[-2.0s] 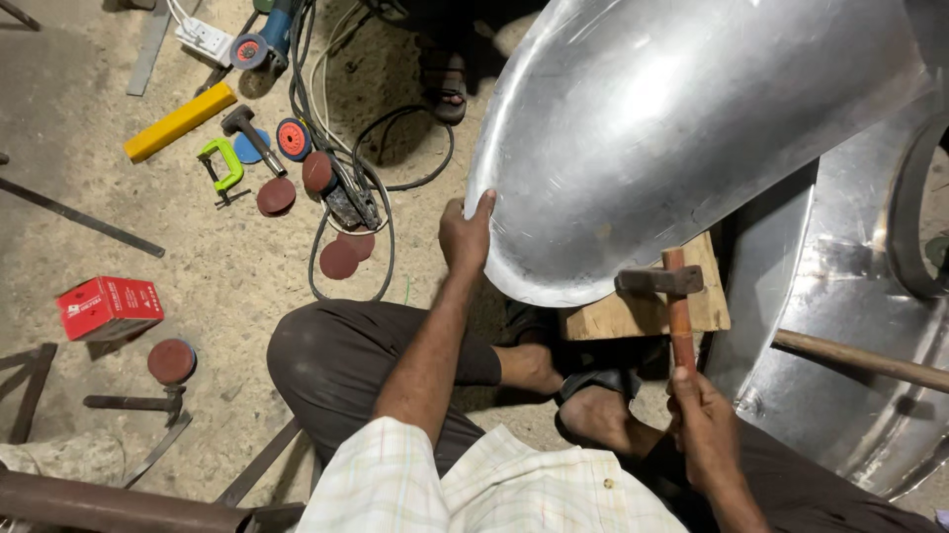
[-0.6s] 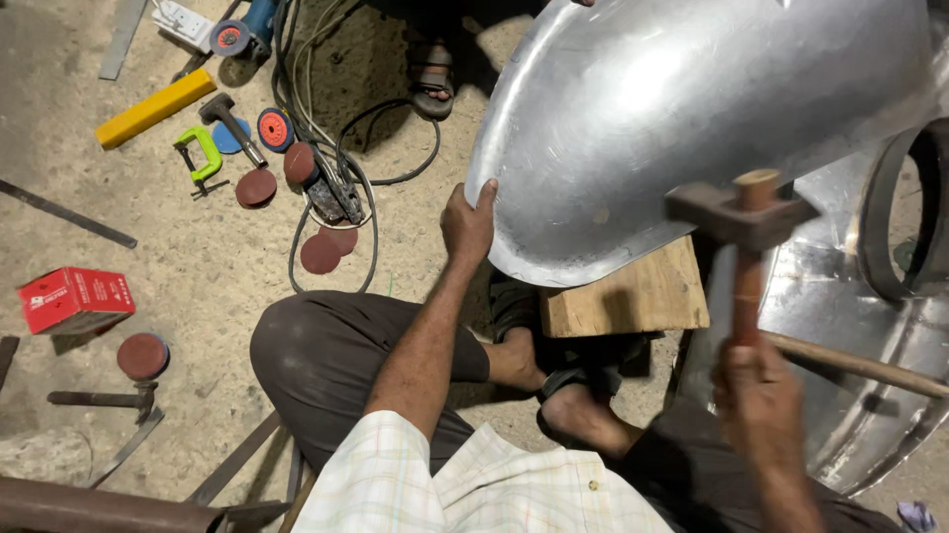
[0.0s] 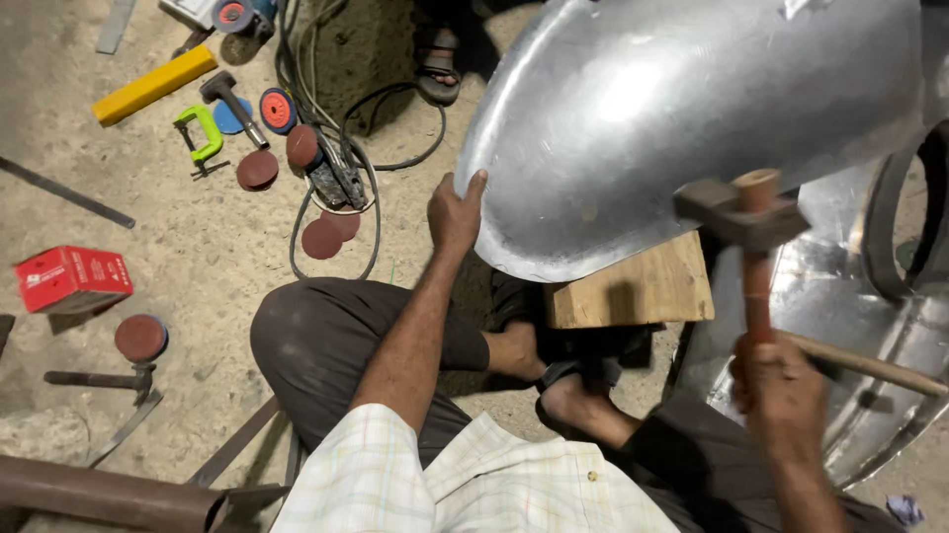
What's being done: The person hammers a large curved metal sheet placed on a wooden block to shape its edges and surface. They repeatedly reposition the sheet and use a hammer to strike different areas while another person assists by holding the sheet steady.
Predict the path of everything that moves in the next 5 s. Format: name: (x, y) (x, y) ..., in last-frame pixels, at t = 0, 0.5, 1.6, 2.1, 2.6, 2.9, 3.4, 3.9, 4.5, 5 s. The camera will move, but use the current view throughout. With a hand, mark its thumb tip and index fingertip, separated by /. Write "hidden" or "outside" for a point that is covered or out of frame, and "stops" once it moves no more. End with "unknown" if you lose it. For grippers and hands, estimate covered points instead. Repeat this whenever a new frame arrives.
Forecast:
curved metal sheet with rounded end: (675, 96) (664, 111) (644, 114) (644, 110) (645, 106) (644, 106) (649, 106) (650, 121) (651, 123) (645, 127)
hammer with orange handle: (758, 274) (696, 298) (876, 450) (773, 374) (701, 321) (667, 296) (639, 299) (861, 428) (859, 444) (901, 419)
left hand: (485, 171)/(469, 178) (480, 193)/(460, 202) (452, 199)/(434, 206) (461, 200)/(444, 206) (471, 203)/(453, 206) (468, 203)/(451, 209) (473, 198)/(458, 209) (487, 216)/(456, 213) (503, 216)/(478, 219) (472, 221)/(449, 221)
right hand: (769, 353)/(741, 361) (714, 351)/(718, 362) (768, 379)/(752, 363) (902, 415)/(846, 394) (858, 409)/(832, 387) (677, 346)/(682, 349) (661, 350)/(649, 359) (838, 430)/(811, 374) (865, 472)/(784, 417) (885, 426)/(820, 396)

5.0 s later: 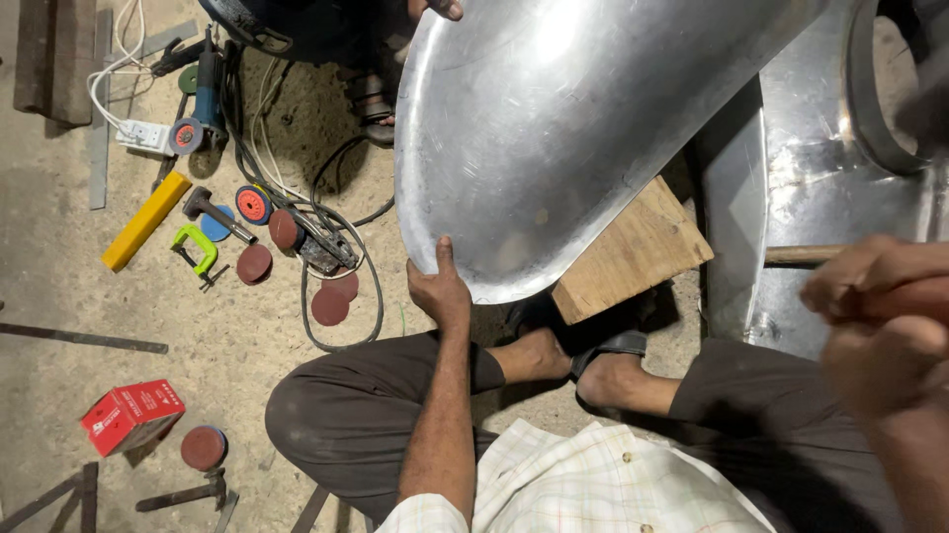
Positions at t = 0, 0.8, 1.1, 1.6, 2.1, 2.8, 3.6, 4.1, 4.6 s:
curved metal sheet with rounded end: (578, 89) (582, 107) (578, 102) (582, 92) (566, 99) (566, 107) (553, 118) (542, 111) (540, 119)
hammer with orange handle: (912, 299) (657, 259) (669, 257) (675, 260) (684, 264) (837, 217) (817, 221) (803, 223) (743, 199)
left hand: (446, 237)/(429, 244) (417, 245)/(402, 249) (400, 231)/(393, 242) (407, 185)/(396, 200) (398, 209)/(384, 218) (394, 218)/(380, 231) (385, 239)/(375, 251) (376, 244)/(367, 256) (377, 245)/(362, 260)
right hand: (893, 313)/(829, 299) (678, 313)/(688, 315) (680, 307)/(677, 321) (918, 302)/(844, 290) (719, 303)/(703, 317) (830, 295)/(772, 307) (944, 332)/(868, 304) (789, 319)/(759, 305) (759, 272)/(733, 287)

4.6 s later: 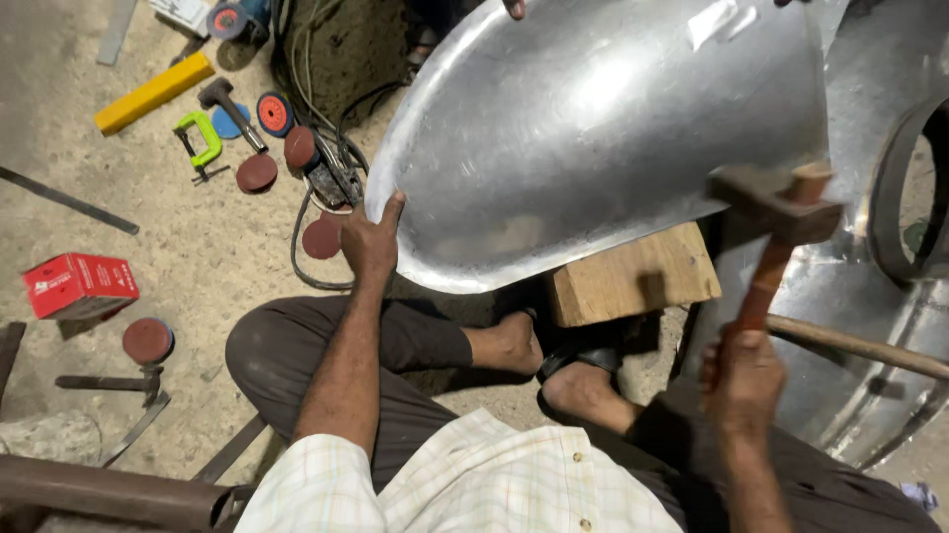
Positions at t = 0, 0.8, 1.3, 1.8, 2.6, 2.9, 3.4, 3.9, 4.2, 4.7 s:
curved metal sheet with rounded end: (601, 126) (621, 123) (612, 125) (578, 128) (567, 119) (548, 131) (545, 128) (543, 119) (537, 132) (530, 131)
hammer with orange handle: (771, 266) (889, 438) (639, 289) (646, 302) (762, 264) (801, 282) (893, 326) (761, 279) (921, 480) (920, 357)
left hand: (399, 196)/(378, 206) (407, 195)/(392, 205) (399, 191)/(383, 205) (370, 201)/(369, 209) (362, 197)/(359, 209) (343, 200)/(340, 213) (341, 203)/(341, 216) (333, 195)/(333, 216) (326, 199)/(324, 205) (313, 192)/(322, 212)
right hand: (764, 340)/(730, 345) (847, 441)/(789, 396) (650, 357)/(659, 359) (661, 370)/(648, 377) (759, 337)/(719, 347) (941, 450)/(864, 410) (849, 412)/(767, 377) (736, 352)/(711, 364) (903, 531)/(856, 446) (851, 414)/(786, 389)

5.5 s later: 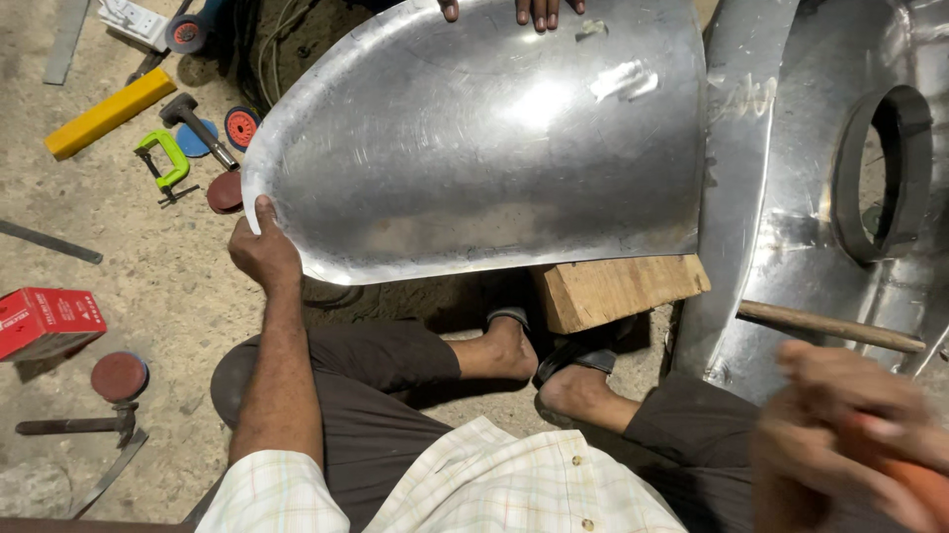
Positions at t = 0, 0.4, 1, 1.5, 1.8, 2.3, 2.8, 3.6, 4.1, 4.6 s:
curved metal sheet with rounded end: (489, 141) (484, 137) (478, 134) (470, 138) (464, 150) (451, 142) (458, 140) (489, 157) (490, 151) (512, 147)
hammer with orange handle: (912, 477) (772, 266) (779, 260) (708, 283) (762, 272) (896, 244) (751, 276) (833, 345) (865, 414) (772, 333)
left hand: (261, 197)/(274, 212) (255, 198)/(271, 219) (246, 198)/(264, 222) (230, 201)/(258, 231) (215, 205)/(246, 236) (193, 191)/(223, 218) (196, 201)/(225, 215) (219, 214)/(252, 239) (245, 216)/(266, 237) (271, 229)/(290, 249)
right hand: (851, 433)/(809, 404) (753, 357)/(720, 348) (756, 352)/(724, 354) (713, 337)/(694, 362) (940, 460)/(868, 391) (816, 350)/(774, 354) (757, 362)/(728, 389) (786, 400)/(759, 398) (795, 412)/(757, 403) (733, 389)/(707, 385)

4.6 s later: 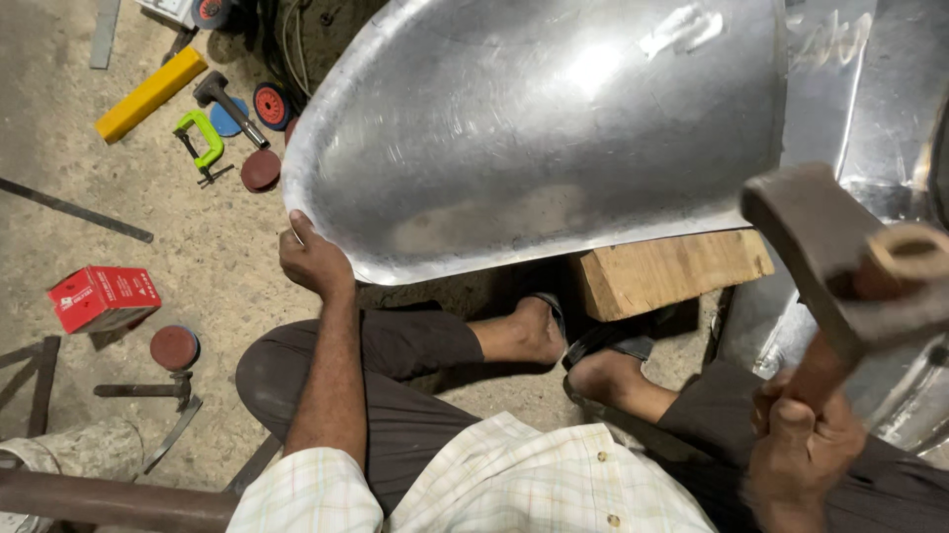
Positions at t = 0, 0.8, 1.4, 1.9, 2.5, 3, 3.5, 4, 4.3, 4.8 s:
curved metal sheet with rounded end: (541, 116) (588, 105) (600, 90) (603, 99) (711, 262) (668, 240) (670, 230) (678, 176) (674, 196) (667, 199)
hammer with orange handle: (838, 333) (664, 277) (782, 254) hidden hidden (812, 399) stops
left hand: (292, 210)/(314, 229) (327, 219)/(353, 239) (312, 167)/(343, 186) (342, 131)/(347, 140) (401, 389)/(412, 369) (540, 437)/(566, 418) (498, 235)/(470, 246) (488, 216)/(493, 241) (497, 224)/(502, 243) (661, 335)/(670, 266)
right hand: (784, 397)/(754, 385) (690, 348)/(694, 349) (695, 318)/(699, 327) (705, 257)/(695, 265) (932, 279)/(843, 204) (864, 342)/(784, 306) (811, 310)/(803, 296) (651, 276)/(710, 225) (512, 451)/(511, 416) (653, 380)/(668, 342)

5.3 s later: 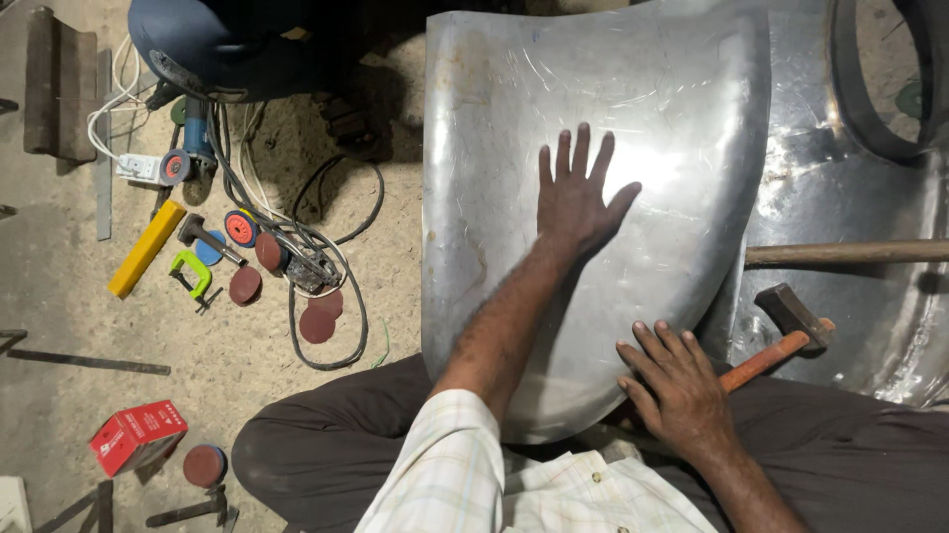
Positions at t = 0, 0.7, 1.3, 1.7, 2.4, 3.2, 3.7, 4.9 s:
curved metal sheet with rounded end: (586, 215) (574, 233) (507, 249) (585, 203) (573, 219) (590, 179) (595, 161) (575, 207)
hammer with orange handle: (771, 355) (771, 355) (771, 355) (771, 355) (771, 355) (766, 362) (691, 332) (612, 297)
left hand: (637, 184)/(606, 131) (445, 302)/(440, 305) (363, 290)/(370, 295) (441, 307)/(432, 319) (438, 296)/(436, 315) (412, 248)/(394, 262) (423, 231)/(410, 253) (422, 244)/(411, 271)
right hand: (626, 384)/(627, 346) (624, 349)/(636, 336) (552, 348)/(559, 333) (650, 361)/(660, 341) (797, 359)/(858, 338) (757, 382)/(760, 361) (743, 394)/(727, 400) (658, 321)/(676, 335)

